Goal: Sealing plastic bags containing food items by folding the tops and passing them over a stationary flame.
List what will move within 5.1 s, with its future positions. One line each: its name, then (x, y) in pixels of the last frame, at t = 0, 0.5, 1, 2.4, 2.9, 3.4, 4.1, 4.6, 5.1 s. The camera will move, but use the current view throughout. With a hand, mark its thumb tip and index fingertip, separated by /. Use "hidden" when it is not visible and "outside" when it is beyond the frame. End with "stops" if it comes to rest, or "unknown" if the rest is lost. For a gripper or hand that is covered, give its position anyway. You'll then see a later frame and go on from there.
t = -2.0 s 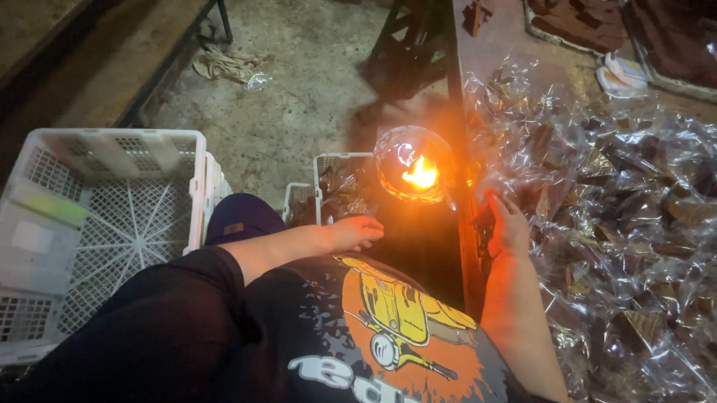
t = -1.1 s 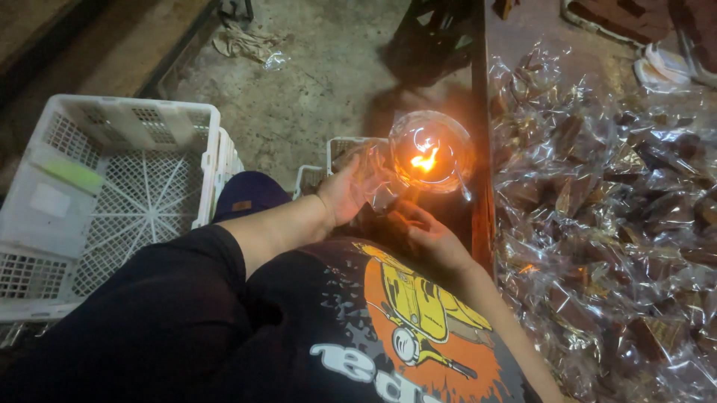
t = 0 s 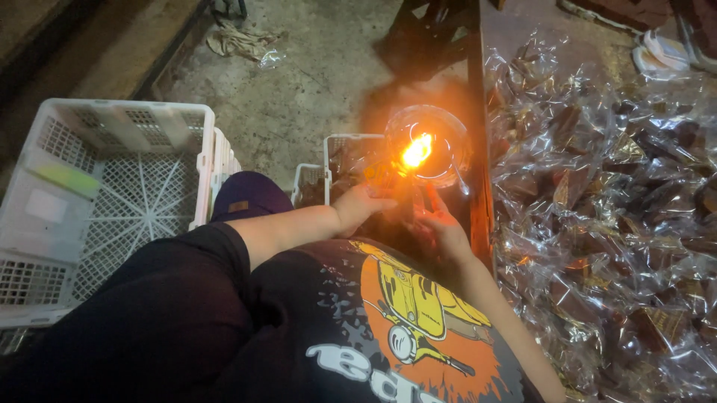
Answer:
clear plastic bag of brown food: (399, 199) (414, 210) (401, 208) (412, 218) (396, 227) hidden hidden hidden hidden
clear plastic bag of brown food: hidden hidden hidden hidden hidden (515, 200) (396, 206) (409, 205) (402, 217)
left hand: (405, 202)/(400, 189) (413, 232)/(395, 234) (399, 207)/(397, 198) (416, 226)/(412, 224) (403, 215)/(399, 211) (384, 212)/(379, 206) (404, 216)/(401, 195) (401, 207)/(389, 184) (394, 196)/(402, 199)
right hand: (416, 215)/(429, 186) (426, 202)/(420, 204) (440, 192)/(441, 179) (431, 198)/(425, 201) (436, 196)/(435, 206) (503, 216)/(510, 208) (407, 210)/(408, 211) (431, 204)/(442, 188) (410, 219)/(419, 208)

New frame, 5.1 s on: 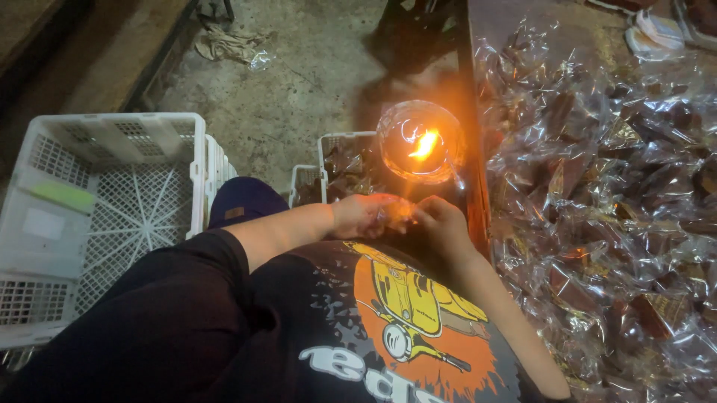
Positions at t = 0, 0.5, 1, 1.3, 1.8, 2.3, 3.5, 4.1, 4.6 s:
clear plastic bag of brown food: (399, 215) (397, 201) (396, 199) (395, 215) (393, 214) (401, 209) (404, 206) hidden hidden
left hand: (390, 195)/(398, 197) (393, 198)/(387, 185) (393, 196)/(381, 178) (387, 200)/(380, 201) (386, 197)/(380, 198) (402, 240)/(397, 219) (407, 228)/(406, 207) (390, 207)/(370, 184) (387, 196)/(385, 189)
right hand: (407, 217)/(416, 205) (432, 197)/(433, 198) (403, 206)/(400, 206) (433, 205)/(432, 195) (404, 206)/(413, 196) (443, 190)/(443, 190) (429, 192)/(425, 191) (489, 192)/(504, 178) (494, 190)/(502, 180)

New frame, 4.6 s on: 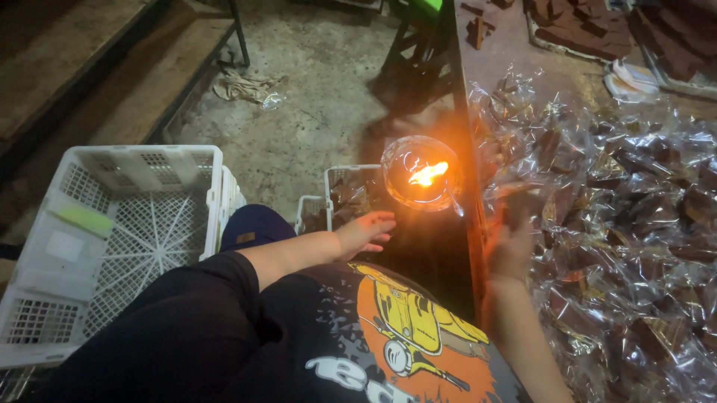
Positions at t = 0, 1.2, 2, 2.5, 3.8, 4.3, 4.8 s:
clear plastic bag of brown food: (515, 207) (395, 236) (402, 238) (396, 240) (420, 222) (408, 238) (398, 254)
left hand: (393, 223)/(391, 217) (393, 228)/(393, 222) (386, 232)/(389, 218) (388, 223)/(385, 219) (411, 207)/(409, 217) (415, 239)/(415, 235) (408, 242)/(404, 234)
right hand: (494, 217)/(501, 208) (397, 233)/(400, 231) (409, 230)/(414, 232) (410, 238)/(409, 220) (442, 220)/(445, 214) (427, 222)/(424, 225) (434, 224)/(441, 223)

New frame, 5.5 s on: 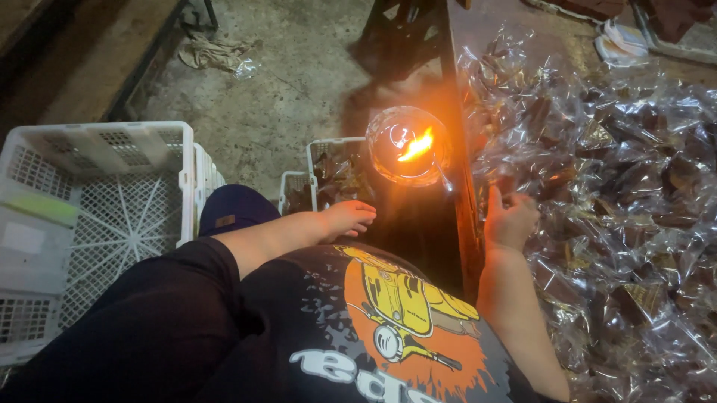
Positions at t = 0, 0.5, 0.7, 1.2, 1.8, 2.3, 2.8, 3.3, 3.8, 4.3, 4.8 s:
clear plastic bag of brown food: (504, 190) (502, 195) (500, 196) (405, 212) (394, 215) (394, 218) (392, 209) (383, 213) (396, 219) (393, 224) (410, 206)
left hand: (373, 215)/(372, 210) (375, 215)/(373, 211) (375, 214)/(373, 212) (396, 222)/(394, 193) (387, 230)/(385, 209) (382, 200)/(397, 210) (381, 204)/(378, 188) (386, 202)/(383, 191) (392, 213)/(386, 206) (395, 250)/(394, 219) (399, 220)/(395, 218)
right hand: (491, 192)/(498, 199) (475, 204)/(490, 199) (474, 206)/(490, 203) (405, 195)/(403, 187) (399, 209)/(404, 209) (416, 200)/(418, 203) (412, 204)/(415, 203) (392, 220)/(399, 197) (412, 202)/(415, 194) (389, 230)/(381, 221) (453, 188)/(449, 185)

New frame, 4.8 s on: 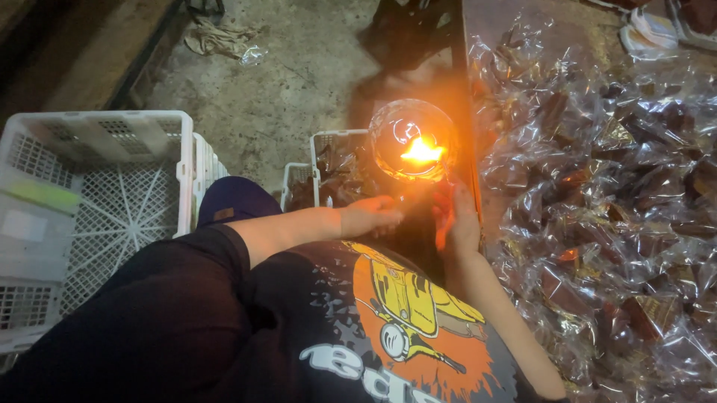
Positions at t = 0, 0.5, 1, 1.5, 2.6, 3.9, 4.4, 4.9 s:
clear plastic bag of brown food: (412, 201) (410, 194) (400, 205) (375, 202) hidden hidden hidden hidden
clear plastic bag of brown food: hidden hidden hidden (509, 191) (392, 206) (392, 206) (403, 214) (395, 210)
left hand: (401, 216)/(397, 214) (398, 180)/(397, 192) (403, 204)/(398, 176) (377, 196)/(359, 182) (391, 205)/(385, 181) (389, 205)/(383, 185) (386, 203)/(383, 206) (381, 191)/(377, 189)
right hand: (458, 185)/(454, 180) (449, 184)/(441, 182) (432, 202)/(428, 206) (487, 188)/(499, 185) (405, 213)/(404, 199) (393, 220)/(399, 216) (430, 197)/(440, 181) (410, 208)/(419, 208)

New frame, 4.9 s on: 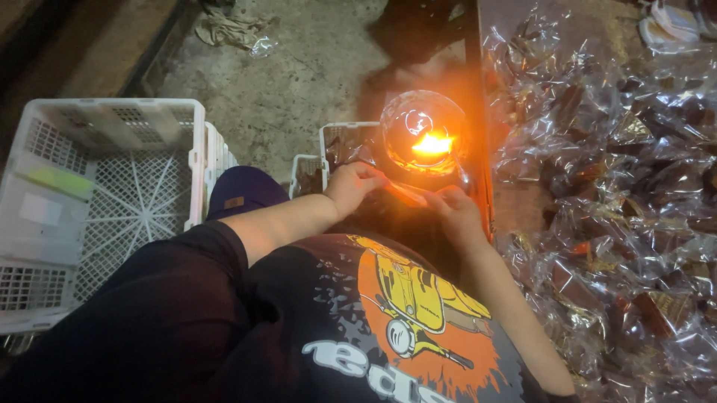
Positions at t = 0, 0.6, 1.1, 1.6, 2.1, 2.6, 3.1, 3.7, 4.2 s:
clear plastic bag of brown food: (403, 201) (417, 201) (413, 198) (417, 205) (411, 212) (417, 200) (404, 210) (415, 200) (417, 187)
left hand: (390, 182)/(386, 180) (403, 232)/(406, 220) (413, 242)/(412, 193) (408, 192)/(408, 195) (417, 225)/(418, 202) (405, 196)/(402, 193) (400, 200)/(398, 191) (410, 228)/(404, 205) (411, 183)/(407, 192)
right hand: (419, 199)/(427, 199) (422, 186)/(431, 169) (418, 194)/(417, 202) (419, 195)/(414, 200) (407, 195)/(409, 205) (437, 192)/(452, 180) (413, 217)/(419, 213) (441, 187)/(435, 188) (480, 178)/(468, 172)

